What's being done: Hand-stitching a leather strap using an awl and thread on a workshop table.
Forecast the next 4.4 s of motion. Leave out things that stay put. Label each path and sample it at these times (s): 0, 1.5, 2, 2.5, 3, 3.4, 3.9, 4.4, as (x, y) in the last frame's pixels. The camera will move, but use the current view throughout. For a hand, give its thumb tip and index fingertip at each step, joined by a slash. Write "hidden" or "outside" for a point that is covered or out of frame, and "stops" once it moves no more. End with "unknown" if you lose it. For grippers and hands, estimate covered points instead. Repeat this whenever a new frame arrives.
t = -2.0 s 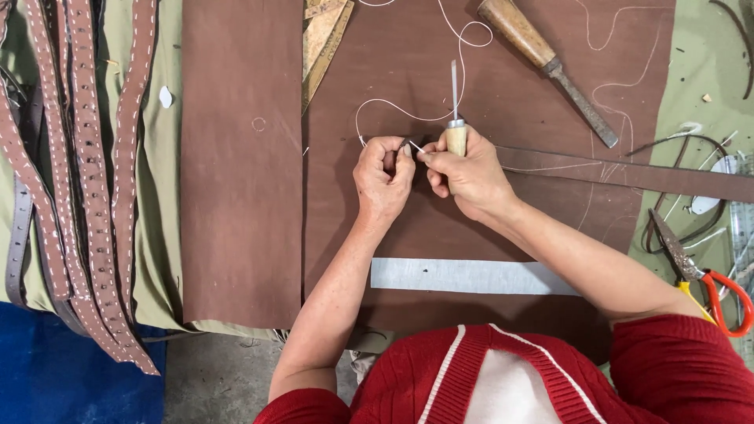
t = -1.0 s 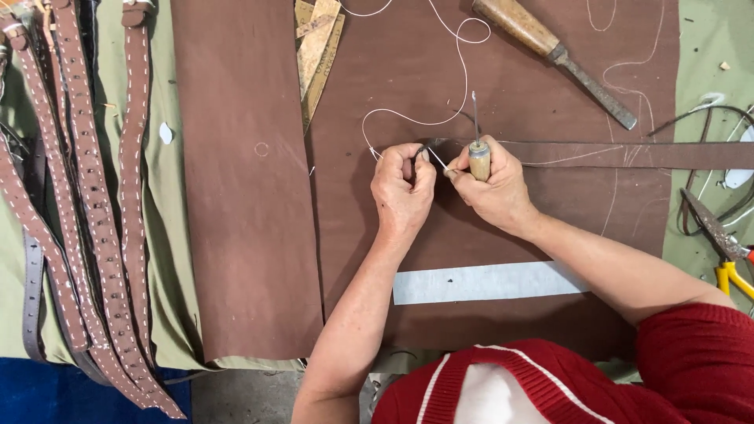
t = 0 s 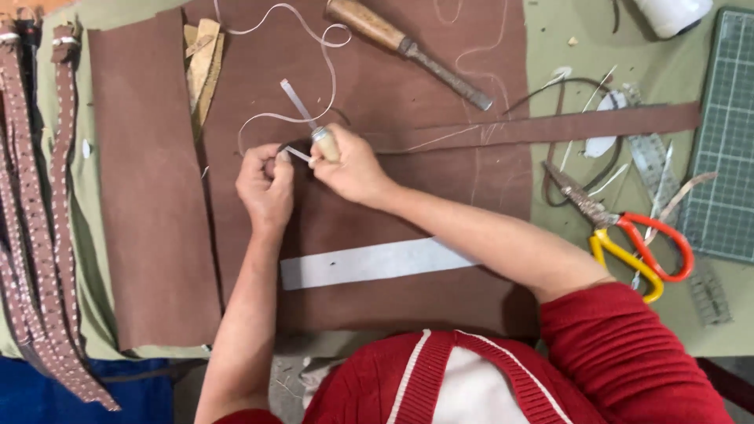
wooden-handled awl: (322, 138) (411, 124) (409, 128) (431, 114) (407, 132) (412, 142) (431, 135) (413, 145)
plain brown leather strap: (489, 134) (526, 143) (522, 141) stops
long white thread: (320, 115) (389, 113) stops
left hand: (278, 156)/(280, 150) (368, 149)/(367, 143) (369, 150)/(369, 144) (369, 146)/(368, 140) (368, 147)/(368, 139) (369, 147)/(369, 139) (373, 148)/(373, 141) (369, 145)/(368, 137)
right hand: (317, 164)/(317, 153) (391, 151)/(397, 142) (390, 152)/(395, 144) (404, 149)/(411, 138) (385, 161)/(392, 156) (387, 173)/(392, 166) (392, 153)/(397, 154) (385, 170)/(390, 169)

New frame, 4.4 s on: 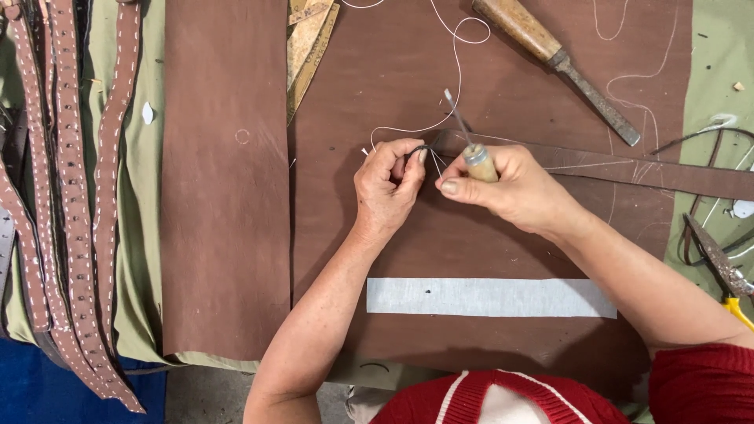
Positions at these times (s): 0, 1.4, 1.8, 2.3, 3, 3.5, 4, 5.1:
wooden-handled awl: (477, 158) (527, 145) (511, 146) (512, 159) (529, 154) (566, 172) (461, 135) (453, 123)
plain brown leather strap: (613, 168) (607, 167) (610, 167) (608, 168) (622, 174) (508, 155) (603, 169) (598, 164)
long white thread: (445, 119) (443, 118) (446, 119) (444, 119) (444, 120) (439, 115) (445, 103) (442, 97)
left hand: (421, 151)/(421, 142) (421, 151)/(420, 144) (420, 151)/(420, 142) (422, 152)/(421, 144) (416, 151)/(417, 145) (404, 147)/(407, 143) stops
right hand: (441, 185)/(445, 184) (473, 157)/(474, 139) (465, 162)/(469, 139) (463, 177)/(464, 151) (485, 184)/(486, 167) (546, 202)/(528, 153) (428, 153)/(430, 129) (422, 137)/(427, 110)

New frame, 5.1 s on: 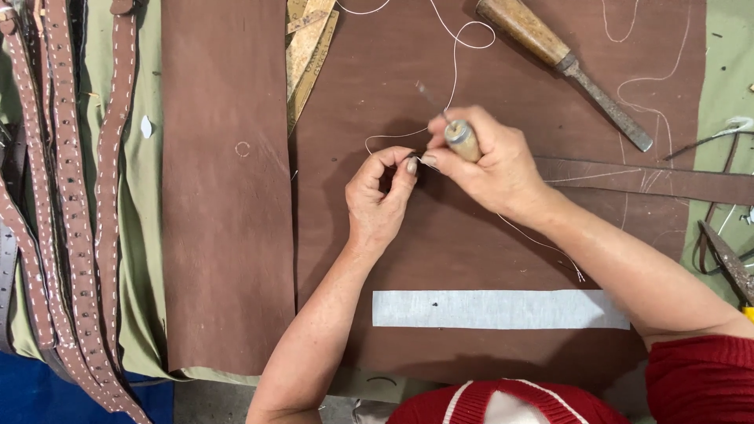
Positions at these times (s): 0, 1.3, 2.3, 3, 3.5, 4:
wooden-handled awl: (459, 135) (451, 145) (444, 164) hidden hidden hidden
plain brown leather strap: (613, 178) (619, 180) (628, 190) stops
left hand: (411, 161)/(412, 153) (405, 163)/(410, 157) (405, 181)/(414, 174) (417, 181)/(425, 171) (425, 179)/(435, 170) (427, 181)/(436, 172)
right hand: (428, 150)/(433, 123) (463, 148)/(444, 140) (454, 171)/(434, 156) (453, 177)/(458, 199) (454, 177)/(469, 206) (458, 173)/(476, 204)

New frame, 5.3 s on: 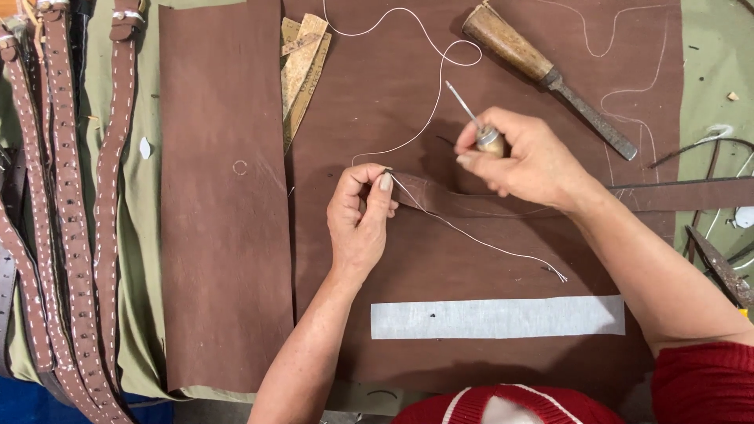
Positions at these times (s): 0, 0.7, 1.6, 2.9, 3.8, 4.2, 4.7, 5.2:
wooden-handled awl: (488, 138) (455, 177) (449, 152) (424, 199) hidden hidden hidden hidden
plain brown leather strap: (607, 199) (595, 200) (598, 201) (603, 213) (614, 214) (614, 213) (618, 215) (628, 219)
left hand: (385, 179)/(388, 174) (392, 185)/(391, 177) (390, 181)/(397, 173) (399, 200)/(410, 190) (425, 209)/(438, 201) (425, 207)/(444, 206) (427, 207)/(446, 205) (446, 208)/(462, 208)
right hand: (463, 164)/(461, 144) (434, 202)/(431, 185) (448, 167)/(432, 149) (430, 203)/(411, 194) (458, 207)/(471, 243) (458, 206)/(479, 244) (460, 204)/(481, 244) (475, 204)/(496, 243)

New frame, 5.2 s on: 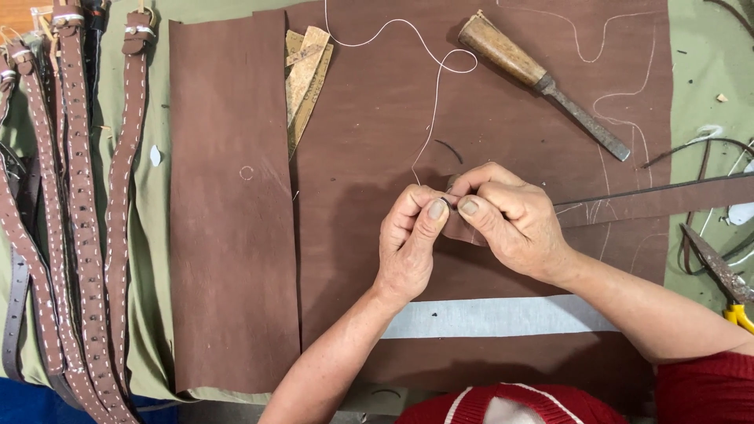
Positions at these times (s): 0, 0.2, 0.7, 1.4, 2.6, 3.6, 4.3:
wooden-handled awl: hidden hidden hidden hidden (463, 175) hidden (494, 209)
plain brown leather strap: (610, 208) (613, 209) (616, 216) (644, 200) (634, 192) (658, 217) (657, 210)
long white thread: (431, 127) (434, 125) (431, 127) (449, 108) (445, 111) (453, 118) (454, 113)
left hand: (440, 202)/(456, 202) (440, 203)/(455, 206) (442, 192)/(454, 199) (472, 173)/(477, 196) (468, 184)/(476, 203) (472, 174)/(479, 189) (472, 164)/(479, 168)
right hand: (467, 198)/(488, 235) (468, 200)/(491, 237) (471, 188)/(485, 226) (495, 170)/(491, 221) (497, 179)/(491, 226) (487, 164)/(476, 204) (508, 220)/(487, 212)

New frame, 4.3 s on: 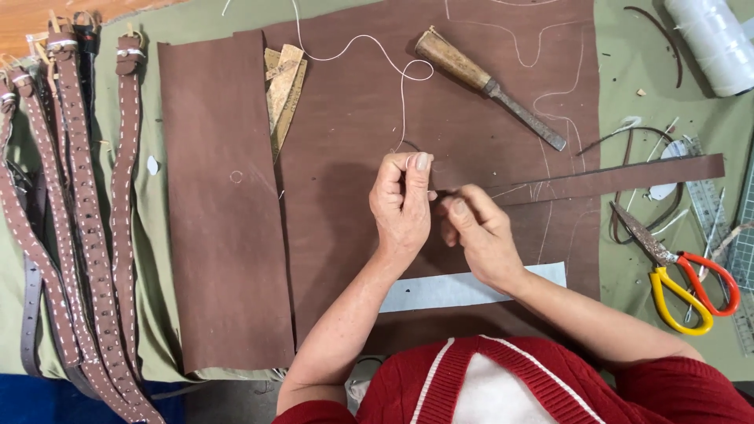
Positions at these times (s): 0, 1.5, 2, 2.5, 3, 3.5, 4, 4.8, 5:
plain brown leather strap: (560, 187) (528, 155) (521, 145) (520, 138) (517, 136) (517, 138) (527, 167) (520, 156) (523, 163)
long white thread: (404, 118) (401, 115) (397, 109) (395, 101) (395, 98) (395, 103) (396, 131) (397, 120) (398, 124)
left hand: (420, 158)/(428, 161) (424, 159)/(432, 170) (414, 150)/(433, 171) (422, 151)/(441, 166) (424, 156)/(442, 166) (423, 160)/(439, 171) (424, 166)/(440, 176) (422, 159)/(434, 168) (417, 168)/(431, 173)
right hand: (456, 203)/(441, 198) (444, 158)/(420, 142) (436, 141)/(403, 149) (450, 152)/(423, 159) (440, 150)/(412, 160) (447, 153)/(420, 161) (445, 156)/(414, 164) (440, 148)/(402, 151) (436, 155)/(398, 158)

